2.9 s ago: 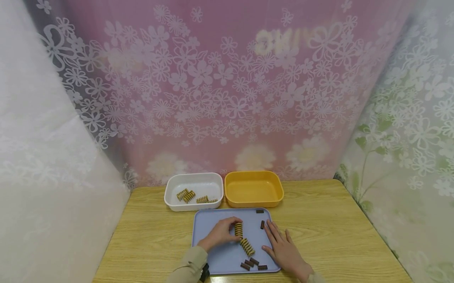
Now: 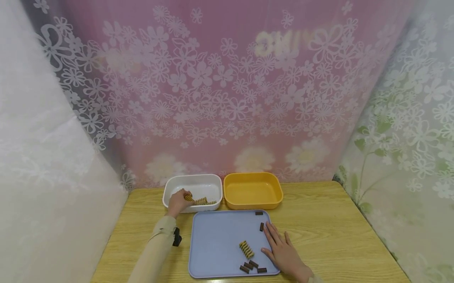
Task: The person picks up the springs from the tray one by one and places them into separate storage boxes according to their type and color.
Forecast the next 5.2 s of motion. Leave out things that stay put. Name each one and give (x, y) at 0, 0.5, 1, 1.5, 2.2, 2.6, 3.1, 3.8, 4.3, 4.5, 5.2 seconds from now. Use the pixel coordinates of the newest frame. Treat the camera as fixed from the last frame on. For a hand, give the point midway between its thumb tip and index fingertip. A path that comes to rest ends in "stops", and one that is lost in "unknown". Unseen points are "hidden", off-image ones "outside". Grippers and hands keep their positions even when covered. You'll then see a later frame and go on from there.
large yellow spring: (246, 249) (246, 249) (246, 249) (246, 249) (246, 249) (247, 250) (242, 251) (238, 235) (237, 224) (237, 222) (212, 204)
left hand: (198, 198) (197, 195) (214, 191) (228, 202) (253, 230) (255, 246) (250, 251) (245, 235) (245, 225) (244, 223) (220, 204)

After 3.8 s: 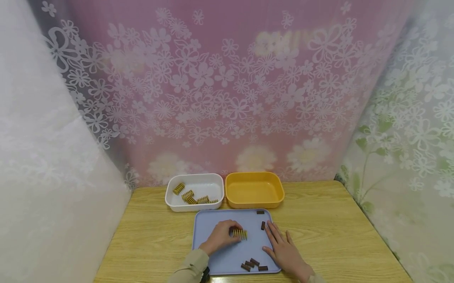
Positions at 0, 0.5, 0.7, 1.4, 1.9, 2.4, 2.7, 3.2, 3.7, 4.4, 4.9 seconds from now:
large yellow spring: (240, 233) (239, 222) (238, 221) (213, 202) (198, 193) (195, 195) stops
left hand: (247, 234) (246, 223) (245, 221) (221, 203) (205, 194) (201, 195) (200, 194) (198, 195) (210, 190) (239, 211) (256, 220)

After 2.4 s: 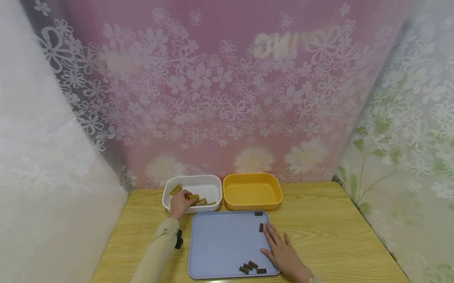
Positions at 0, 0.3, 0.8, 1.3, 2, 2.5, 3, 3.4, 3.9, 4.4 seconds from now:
small brown spring: (261, 227) (261, 227) (261, 227) (261, 227) (261, 227) (261, 227) (261, 227) (261, 226) (258, 221) (252, 209)
left hand: (199, 197) (198, 196) (196, 197) (208, 192) (237, 213) (254, 222) (265, 225) (267, 227) (265, 222) (263, 209)

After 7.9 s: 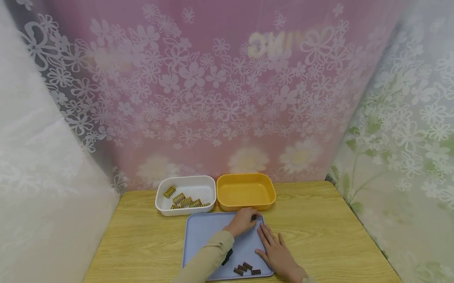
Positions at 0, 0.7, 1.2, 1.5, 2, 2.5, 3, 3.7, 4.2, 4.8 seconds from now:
small brown spring: (254, 217) (253, 222) (253, 216) (251, 210) (241, 194) (237, 202) (236, 205) hidden hidden hidden
left hand: (262, 218) (261, 223) (262, 216) (260, 210) (251, 197) (243, 201) (243, 200) (253, 206) (257, 238) (250, 267)

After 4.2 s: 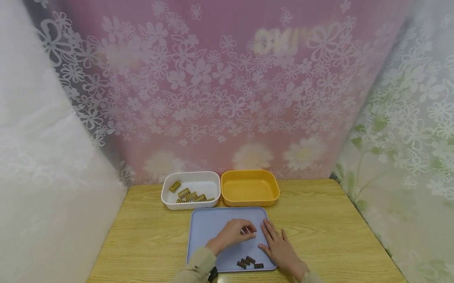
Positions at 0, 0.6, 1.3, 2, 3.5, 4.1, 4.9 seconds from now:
small brown spring: (241, 265) (241, 263) (240, 262) (243, 254) (237, 229) (239, 212) (237, 193)
small brown spring: (250, 259) (250, 259) (250, 259) (254, 245) stops
left hand: (260, 233) (253, 261) (248, 262) (249, 253) (246, 230) (248, 214) (247, 195)

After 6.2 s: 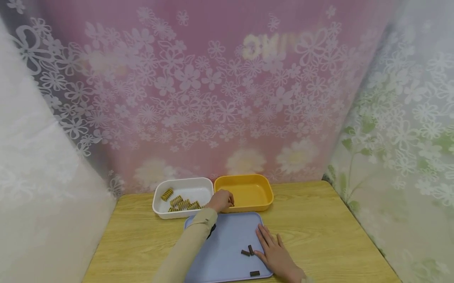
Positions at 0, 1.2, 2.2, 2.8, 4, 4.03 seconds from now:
small brown spring: (231, 204) hidden (221, 203) stops
left hand: (238, 204) (243, 197) (252, 229) (254, 253) (252, 257) (252, 256)

